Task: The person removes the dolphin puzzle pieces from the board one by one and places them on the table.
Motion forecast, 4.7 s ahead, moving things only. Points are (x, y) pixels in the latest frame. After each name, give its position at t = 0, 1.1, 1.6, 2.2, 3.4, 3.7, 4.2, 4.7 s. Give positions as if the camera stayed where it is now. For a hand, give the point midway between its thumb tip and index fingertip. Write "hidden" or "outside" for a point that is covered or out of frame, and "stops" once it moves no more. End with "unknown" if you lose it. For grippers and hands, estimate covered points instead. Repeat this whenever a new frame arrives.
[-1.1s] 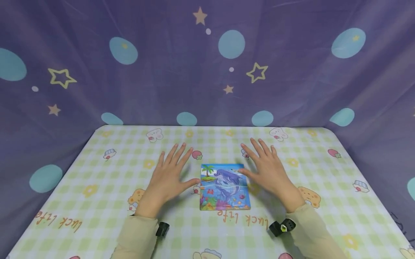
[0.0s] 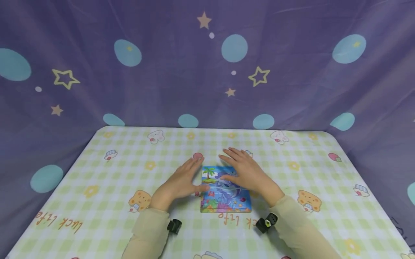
palm tree puzzle piece: (209, 174) (209, 174) (209, 173) (209, 174) (209, 174) (209, 174) (213, 172) (227, 164)
right hand: (215, 167) (207, 174) (206, 176) (206, 175) (206, 173) (206, 171) (210, 168) (223, 160)

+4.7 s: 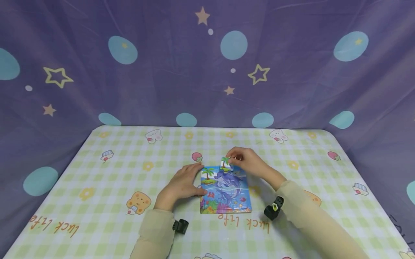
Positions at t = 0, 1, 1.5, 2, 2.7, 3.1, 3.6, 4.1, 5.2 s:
palm tree puzzle piece: (226, 164) (248, 154) stops
right hand: (222, 160) (245, 148) (247, 149) (247, 150) (235, 153) (225, 165) (219, 173) (217, 177) (220, 173)

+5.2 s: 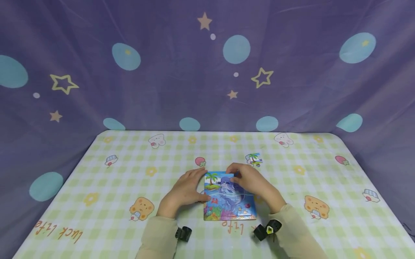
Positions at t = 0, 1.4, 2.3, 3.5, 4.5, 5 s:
dolphin head puzzle piece: (226, 179) (243, 165) (261, 158) (273, 159) stops
right hand: (223, 177) (242, 162) (261, 154) (272, 155) (273, 155) (265, 153)

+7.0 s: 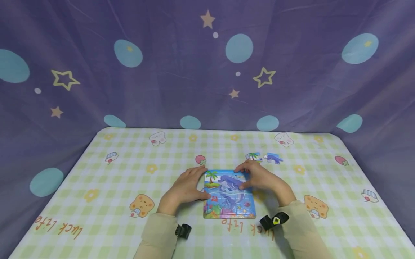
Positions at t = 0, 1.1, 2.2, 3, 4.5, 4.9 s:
sky and dolphin back puzzle piece: (241, 178) (240, 178) (240, 178) (250, 169) (287, 156) (294, 155)
right hand: (232, 180) (233, 180) (234, 175) (244, 165) (282, 152) (290, 152)

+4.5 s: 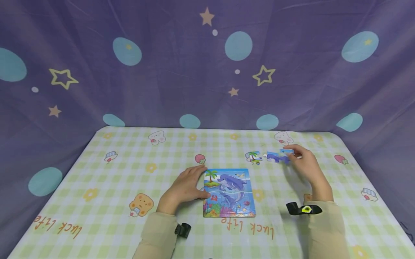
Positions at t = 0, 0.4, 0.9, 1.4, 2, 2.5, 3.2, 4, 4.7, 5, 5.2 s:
right hand: (282, 151) (289, 151) (289, 156) (289, 156) (285, 151) (265, 149) (236, 159) (215, 177) (207, 191) stops

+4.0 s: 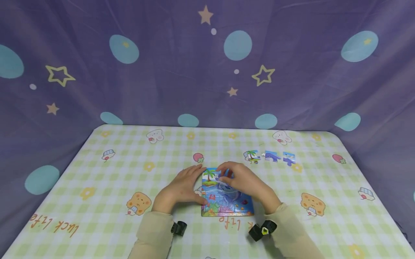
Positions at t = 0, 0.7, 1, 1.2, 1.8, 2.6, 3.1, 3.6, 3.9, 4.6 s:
blue water and shoreline puzzle piece: (209, 190) (209, 190) (210, 189) (210, 189) (210, 189) (213, 187) (218, 183) (229, 175) (235, 171) (248, 166)
right hand: (213, 176) (205, 190) (205, 190) (204, 190) (205, 189) (206, 184) (213, 177) (225, 170) (232, 166) (244, 160)

